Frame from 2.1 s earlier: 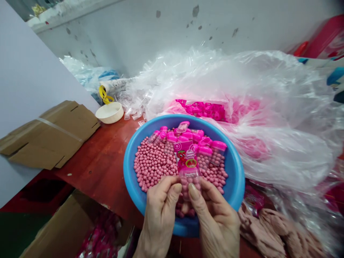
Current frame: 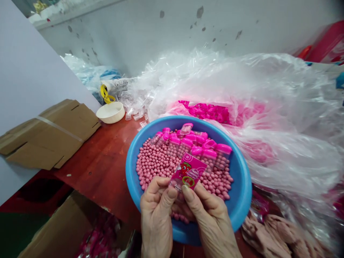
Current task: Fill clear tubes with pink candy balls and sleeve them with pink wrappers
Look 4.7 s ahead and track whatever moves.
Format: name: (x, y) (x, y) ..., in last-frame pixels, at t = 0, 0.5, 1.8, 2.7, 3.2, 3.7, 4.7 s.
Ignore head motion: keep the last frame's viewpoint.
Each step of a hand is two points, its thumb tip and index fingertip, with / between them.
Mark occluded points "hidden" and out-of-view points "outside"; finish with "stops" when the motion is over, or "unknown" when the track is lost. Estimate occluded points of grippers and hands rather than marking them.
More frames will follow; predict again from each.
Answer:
clear candy tube with pink cap: (180, 191) (181, 188) (188, 189) (187, 190) (187, 189) (186, 192) (189, 196)
pink printed wrapper sleeve: (188, 173) (187, 170) (197, 172) (196, 174) (193, 171) (191, 174) (198, 184)
left hand: (172, 186)/(170, 186) (176, 180)/(174, 186) (186, 185)/(181, 179) (180, 181)/(180, 182) (181, 184)/(180, 182) (182, 192)/(182, 185) (183, 190)/(186, 181)
right hand: (181, 189)/(175, 186) (182, 185)/(179, 176) (194, 179)/(193, 181) (192, 179)/(191, 176) (191, 178)/(189, 178) (193, 177)/(188, 176) (205, 179)/(188, 169)

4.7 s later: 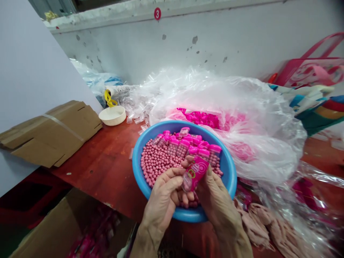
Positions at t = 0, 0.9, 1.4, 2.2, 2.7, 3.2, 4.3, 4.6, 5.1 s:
clear candy tube with pink cap: (189, 182) (183, 178) (179, 174) (181, 171) (179, 169) (188, 178) (186, 176) (178, 174) (186, 175)
pink printed wrapper sleeve: (196, 172) (188, 168) (181, 167) (183, 166) (182, 166) (190, 168) (186, 166) (178, 168) (187, 171)
left hand: (185, 177)/(186, 171) (187, 175)/(191, 175) (181, 175)/(178, 167) (179, 172)/(179, 172) (172, 170)/(174, 165) (182, 173)/(193, 180) (179, 172)/(186, 186) (176, 171)/(184, 183) (175, 170)/(182, 179)
right hand: (203, 166)/(187, 162) (185, 173)/(187, 164) (186, 172)/(185, 167) (184, 164)/(181, 165) (190, 163)/(184, 156) (188, 165)/(189, 166) (189, 168)/(185, 167) (181, 178)/(179, 167) (180, 175)/(177, 163)

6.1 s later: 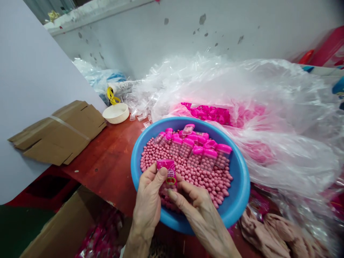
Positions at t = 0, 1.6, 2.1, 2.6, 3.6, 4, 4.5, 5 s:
clear candy tube with pink cap: (167, 181) (98, 213) hidden hidden hidden hidden hidden hidden
pink printed wrapper sleeve: (167, 175) (97, 211) hidden hidden hidden hidden hidden hidden
crumpled beige-pink cloth: (275, 234) (275, 234) (275, 234) outside outside stops
pink printed wrapper sleeve: (259, 204) (259, 204) (259, 204) (259, 204) (259, 204) (265, 214) (276, 257) outside
left hand: (168, 165)/(168, 164) (95, 205)/(98, 209) unknown
right hand: (170, 190)/(168, 197) (168, 192)/(171, 211) unknown

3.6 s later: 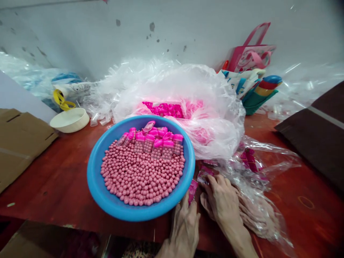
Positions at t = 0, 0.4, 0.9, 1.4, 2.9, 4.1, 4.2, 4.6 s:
pink printed wrapper sleeve: (206, 175) (208, 181) (210, 208) (216, 207) (218, 214) (168, 189) (166, 188) (127, 173)
left hand: (199, 215)/(199, 201) (195, 212)/(197, 201) (210, 197)/(208, 201) (218, 202)/(215, 200) (207, 201)/(210, 212) (161, 182)/(167, 187) (159, 181)/(165, 184) (123, 166)/(124, 168)
right hand: (207, 186)/(206, 180) (212, 189)/(207, 184) (226, 226)/(219, 210) (223, 222)/(217, 208) (227, 225)/(232, 228) unknown

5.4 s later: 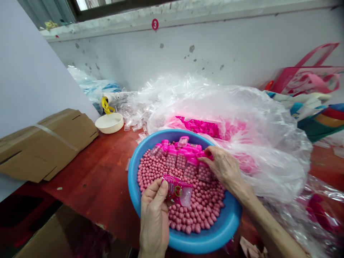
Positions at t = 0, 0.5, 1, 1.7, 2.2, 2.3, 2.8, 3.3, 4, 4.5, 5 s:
clear candy tube with pink cap: (205, 156) (202, 156) (205, 168) (203, 200) stops
clear candy tube with pink cap: hidden hidden hidden hidden (188, 146) (187, 147) (202, 166) (200, 199) (201, 210) (200, 215) (204, 211)
left hand: (171, 180)/(165, 179) (171, 182)/(164, 179) (167, 182)/(160, 181) (166, 182)/(161, 180) (166, 181)/(160, 180) (167, 181)/(161, 180) (165, 179)/(160, 179) (167, 180)/(160, 179) (174, 184)/(167, 181) (174, 183)/(166, 175) (201, 198)/(196, 189)
right hand: (201, 155)/(203, 150) (197, 154)/(197, 148) (203, 166)/(202, 169) unknown

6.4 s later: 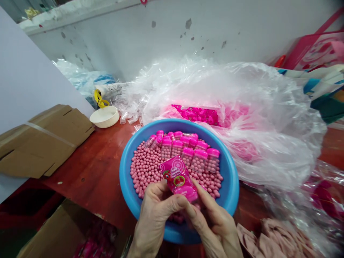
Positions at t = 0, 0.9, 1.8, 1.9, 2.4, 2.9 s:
pink printed wrapper sleeve: (177, 176) (164, 169) (174, 171) (174, 169) (174, 170) (153, 175)
clear candy tube with pink cap: (189, 202) (178, 193) (187, 194) (186, 192) (186, 192) (168, 190)
left hand: (189, 193)/(186, 187) (172, 179)/(177, 177) (180, 185)/(185, 185) (176, 182)/(180, 180) (180, 184)/(180, 181) (167, 177)/(172, 174)
right hand: (188, 205)/(191, 178) (179, 200)/(174, 186) (189, 200)/(194, 177) (190, 198)/(191, 176) (184, 190)/(177, 190) (170, 198)/(164, 180)

